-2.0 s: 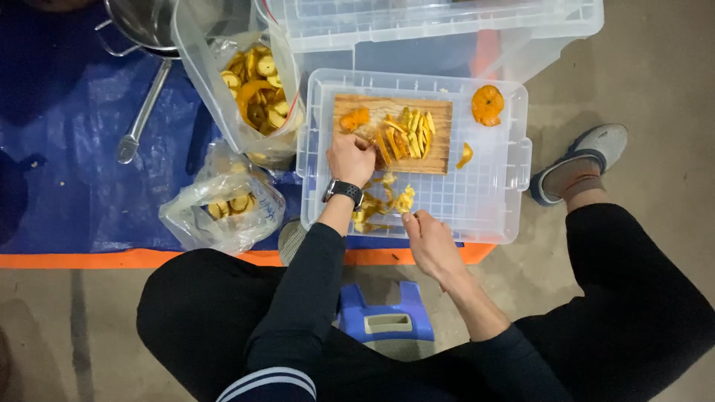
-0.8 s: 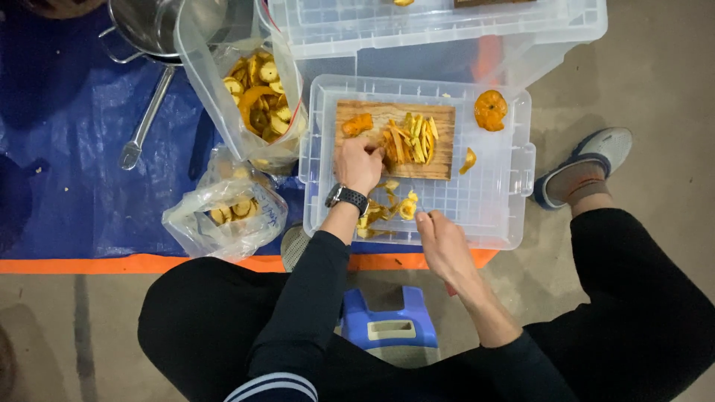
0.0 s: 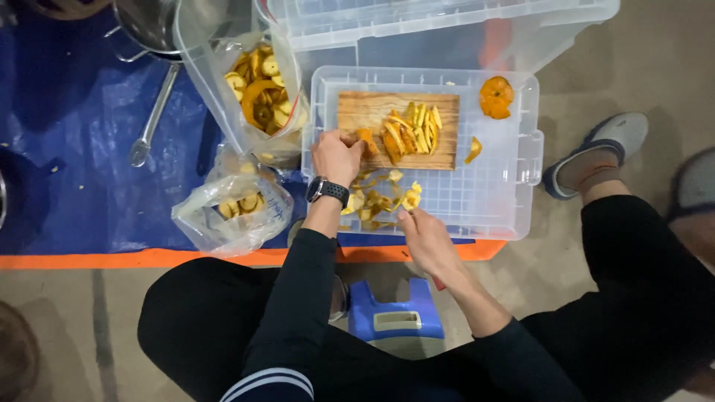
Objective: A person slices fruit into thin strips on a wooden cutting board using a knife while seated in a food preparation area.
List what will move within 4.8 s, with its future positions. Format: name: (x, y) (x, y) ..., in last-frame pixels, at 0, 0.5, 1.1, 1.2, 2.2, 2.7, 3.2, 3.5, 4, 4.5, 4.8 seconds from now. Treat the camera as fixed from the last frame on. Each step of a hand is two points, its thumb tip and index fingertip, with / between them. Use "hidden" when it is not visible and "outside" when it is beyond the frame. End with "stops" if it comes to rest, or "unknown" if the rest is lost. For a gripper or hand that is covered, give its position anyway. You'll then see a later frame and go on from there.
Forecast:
knife with red handle: (401, 205) (389, 193) (391, 202) (391, 201) (389, 195) (405, 199) (450, 190) (541, 175) (538, 173) (482, 166) (467, 163)
round orange peel: (496, 97) (496, 97) (496, 97) (496, 97) (496, 97) (496, 97) (496, 97) (496, 97) (499, 98) (458, 199) (429, 189)
left hand: (363, 146)/(354, 146) (362, 145)/(357, 145) (360, 145)/(359, 147) (360, 146)/(359, 148) (357, 151)/(360, 150) (366, 140)/(366, 137) (368, 129)/(375, 116) (481, 103)/(473, 80) (488, 91)/(485, 89) (453, 191)/(447, 192) (418, 190)/(414, 191)
right hand: (402, 212)/(403, 230) (390, 205)/(399, 222) (394, 213)/(401, 231) (395, 212)/(399, 231) (389, 204)/(396, 222) (411, 211)/(413, 234) (449, 200)/(445, 218) (531, 185)/(521, 207) (523, 185)/(523, 211) (462, 176)/(465, 193) (440, 186)/(448, 211)

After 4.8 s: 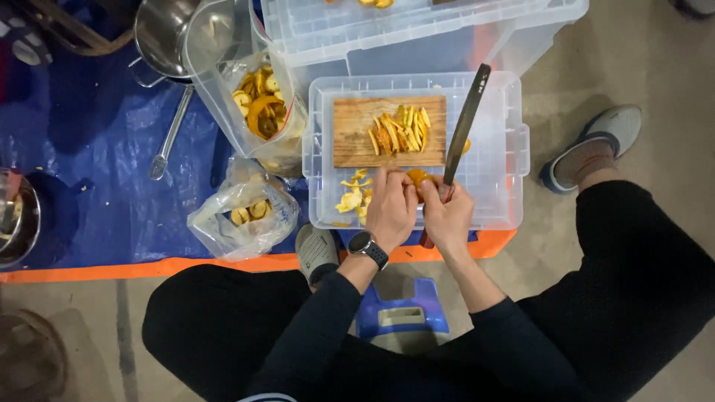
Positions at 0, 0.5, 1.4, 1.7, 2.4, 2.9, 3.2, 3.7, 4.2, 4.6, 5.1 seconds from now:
knife with red handle: (454, 156) (465, 162) (406, 185) (397, 197) (372, 191) (380, 213) (401, 226) (388, 209) (389, 213) (386, 190) (387, 193)
round orange peel: (419, 182) (421, 183) (354, 153) (344, 148) (346, 147) (347, 149) (343, 150) (348, 148) (349, 156) (354, 155) (356, 156)
left hand: (410, 185)/(406, 187) (404, 185)/(400, 182) (344, 160)/(340, 158) (340, 155)/(333, 159) (335, 154)/(333, 157) (341, 153)/(334, 157) (337, 155)/(332, 157) (345, 151)/(339, 151) (345, 154)/(340, 155) (349, 153)/(344, 154) (351, 157)/(344, 157)
right hand: (430, 180)/(438, 202) (434, 177)/(441, 196) (405, 185)/(405, 218) (400, 203)/(392, 219) (368, 196)/(372, 217) (383, 226)/(385, 244) (408, 238)/(402, 258) (393, 209)/(382, 234) (393, 213)/(384, 235) (390, 193)/(382, 211) (392, 195)/(386, 215)

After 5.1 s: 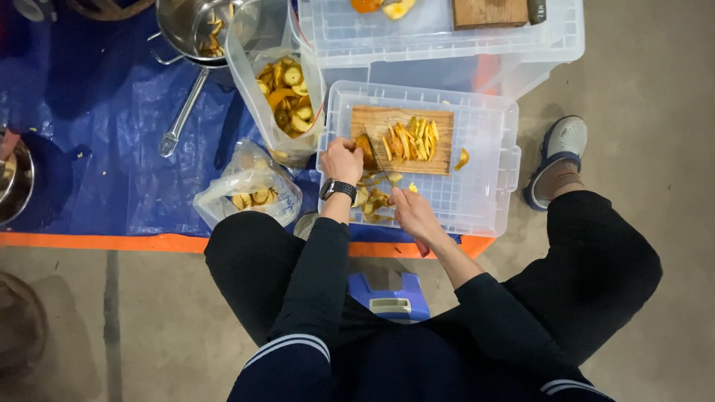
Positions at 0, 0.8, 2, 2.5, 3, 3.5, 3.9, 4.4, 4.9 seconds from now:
right hand: (396, 189)/(388, 206) (390, 195)/(388, 212) (395, 194)/(395, 217) (384, 190)/(386, 210) (394, 196)/(392, 217) (385, 195)/(388, 209) (392, 202)/(393, 220) stops

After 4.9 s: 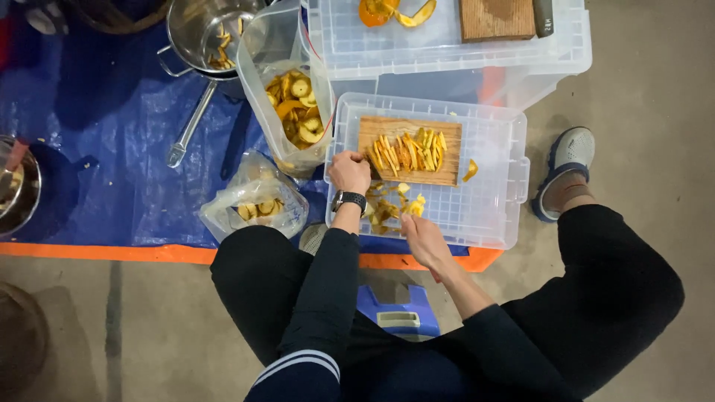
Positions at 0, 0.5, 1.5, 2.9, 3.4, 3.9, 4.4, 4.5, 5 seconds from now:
knife with red handle: (403, 212) (412, 213) (471, 193) (444, 176) outside outside (446, 37) (472, 121) (472, 198)
bunch of sliced peel strips: (409, 151) (409, 151) (416, 146) (429, 109) outside (226, 37) stops
left hand: (362, 162)/(362, 160) (372, 157)/(377, 151) (396, 133)/(377, 115) (433, 101)/(423, 83) unknown
right hand: (404, 215)/(400, 235) (417, 217)/(408, 239) (468, 201)/(456, 213) (448, 174)/(430, 193) outside/(245, 16) outside (453, 49)/(437, 82) (477, 141)/(464, 152) (476, 199)/(462, 213)

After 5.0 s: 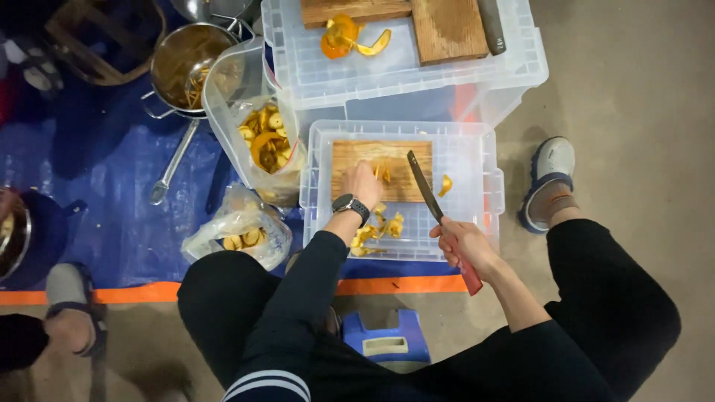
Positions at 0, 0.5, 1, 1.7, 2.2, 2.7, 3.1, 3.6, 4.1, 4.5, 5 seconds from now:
knife with red handle: (440, 218) (439, 215) (437, 210) (435, 203) (440, 209) (445, 213) (440, 217) (432, 218) (430, 220) (436, 225) (443, 224)
narrow orange peel sliver: (382, 172) (298, 107) (184, 19) hidden hidden hidden hidden hidden hidden hidden hidden
curled orange peel: hidden hidden hidden hidden hidden hidden hidden hidden hidden (213, 238) (353, 147)
left hand: (375, 183)/(369, 179) (379, 163)/(379, 166) (195, 29)/(191, 36) (277, 117)/(266, 117) (245, 259)/(248, 245) (253, 267)/(238, 239) (249, 232)/(252, 232) (261, 242)/(257, 241) (235, 239)/(239, 232) (201, 237)/(204, 240) (333, 149)/(354, 139)
right hand: (444, 219)/(433, 234) (443, 212)/(430, 230) (441, 206)/(428, 226) (439, 201)/(426, 221) (441, 210)/(434, 227) (450, 218)/(443, 235) (440, 224)/(435, 240) (431, 224)/(426, 241) (430, 225)/(425, 243) (435, 229)/(430, 246) (447, 233)/(434, 242)

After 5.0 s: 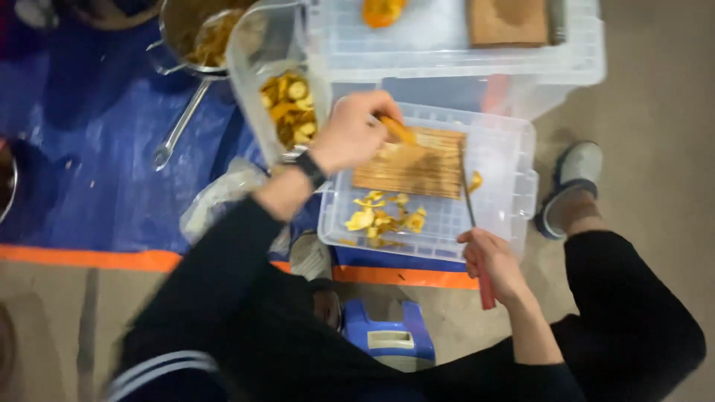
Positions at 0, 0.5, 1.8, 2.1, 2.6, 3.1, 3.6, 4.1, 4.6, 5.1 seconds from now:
knife with red handle: (473, 221) (439, 237) (435, 229) (432, 230) (434, 230) (435, 227) (419, 234) (420, 234) (429, 225) (422, 228)
curled orange peel: (395, 130) (380, 166) (389, 155) (385, 153) (383, 147) (387, 155) (377, 152) (374, 152) (388, 157) (386, 157)
oval orange peel chunk: hidden hidden (409, 160) (409, 160) (409, 160) (432, 148) (443, 143) stops
left hand: (373, 129)/(398, 120) (368, 167)/(376, 167) (386, 166)/(373, 153) (387, 166)/(382, 158) (383, 158)/(377, 150) (395, 167)/(387, 151) (379, 161)/(372, 155) (374, 162)/(372, 158) (385, 166)/(382, 161) (382, 164)/(381, 155)
right hand: (476, 232)/(460, 239) (442, 238)/(431, 251) (440, 234)/(429, 252) (437, 237)/(427, 255) (439, 236)/(425, 254) (439, 236)/(428, 253) (422, 236)/(413, 255) (425, 238)/(413, 256) (434, 230)/(420, 248) (426, 234)/(414, 252)

